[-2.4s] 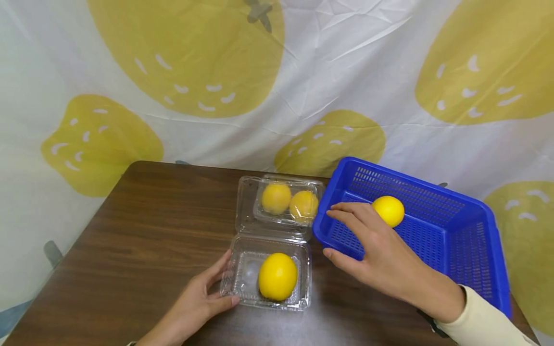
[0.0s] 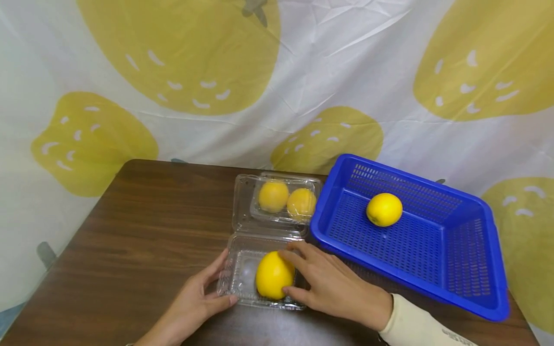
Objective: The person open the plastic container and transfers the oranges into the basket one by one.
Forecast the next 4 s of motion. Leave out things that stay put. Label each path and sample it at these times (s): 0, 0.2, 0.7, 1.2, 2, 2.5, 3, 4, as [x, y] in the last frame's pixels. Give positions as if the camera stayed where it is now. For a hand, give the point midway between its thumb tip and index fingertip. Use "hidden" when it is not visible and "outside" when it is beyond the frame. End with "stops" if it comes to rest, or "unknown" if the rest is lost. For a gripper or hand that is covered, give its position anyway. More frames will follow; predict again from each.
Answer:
yellow orange: [275, 276] [274, 276] [271, 270] [270, 268] [273, 266] [292, 251] [316, 234] hidden
right hand: [283, 264] [279, 265] [271, 262] [270, 260] [274, 260] [292, 247] [314, 229] unknown

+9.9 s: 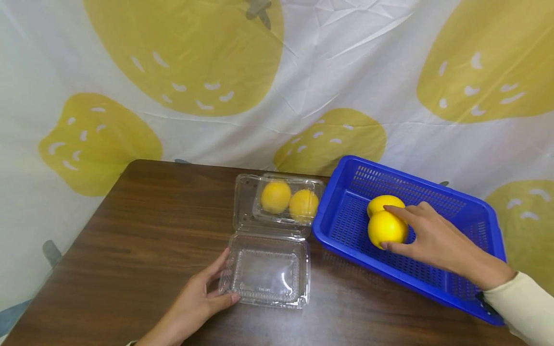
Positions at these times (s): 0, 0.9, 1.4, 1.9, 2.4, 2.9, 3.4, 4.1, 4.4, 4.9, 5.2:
yellow orange: [388, 230] [395, 245] stops
right hand: [380, 225] [384, 213] [380, 208] [366, 214] [354, 221] [339, 233] [323, 256] [312, 266] [311, 266] [304, 266] [297, 261]

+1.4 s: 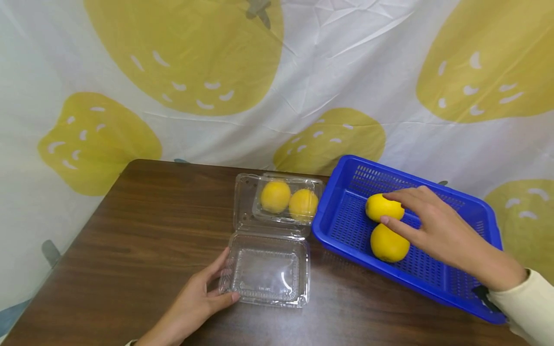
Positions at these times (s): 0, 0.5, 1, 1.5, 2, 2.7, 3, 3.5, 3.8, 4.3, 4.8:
clear plastic clamshell container: [269, 256] [269, 256] [268, 256] [269, 256] [269, 256] [269, 256] [269, 256] [267, 255] [259, 252] [241, 248] [222, 241]
right hand: [379, 208] [365, 214] [353, 221] [339, 233] [323, 255] [312, 265] [311, 265] [304, 265] [296, 261] [280, 253] [264, 243]

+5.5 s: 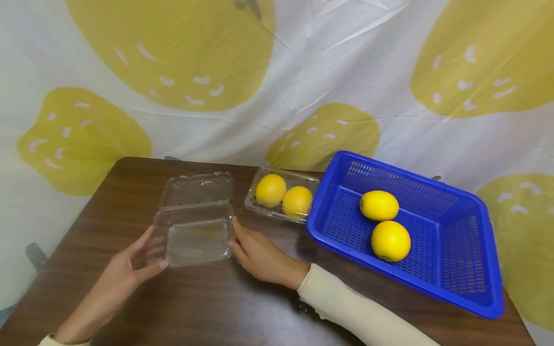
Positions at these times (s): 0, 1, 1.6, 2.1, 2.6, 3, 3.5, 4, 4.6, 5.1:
clear plastic clamshell container: [197, 225] [178, 206] stops
clear plastic container with two oranges: [283, 195] [283, 195] [283, 195] [283, 195] [283, 195] [283, 195] [285, 194] [281, 195] [272, 205] [270, 213]
left hand: [171, 238] [164, 249] [215, 258] [233, 245] [246, 218] [252, 201] [258, 198] [255, 201] [245, 213] [243, 221]
right hand: [236, 225] [246, 222] [271, 226] [289, 229] [298, 227] [297, 227] [297, 227] [299, 227] [298, 236] [302, 239]

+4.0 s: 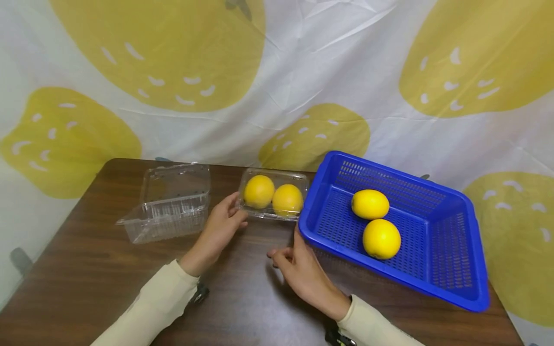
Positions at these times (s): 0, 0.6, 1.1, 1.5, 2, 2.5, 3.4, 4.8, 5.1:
clear plastic container with two oranges: [274, 195] [265, 205] [262, 213] [262, 221] [262, 231] [266, 242] [265, 255] [266, 264] [267, 264]
left hand: [247, 202] [238, 214] [236, 222] [235, 230] [234, 240] [237, 251] [235, 263] [237, 261] [232, 254]
right hand: [292, 227] [290, 236] [295, 238] [297, 247] [299, 259] [307, 272] [309, 285] stops

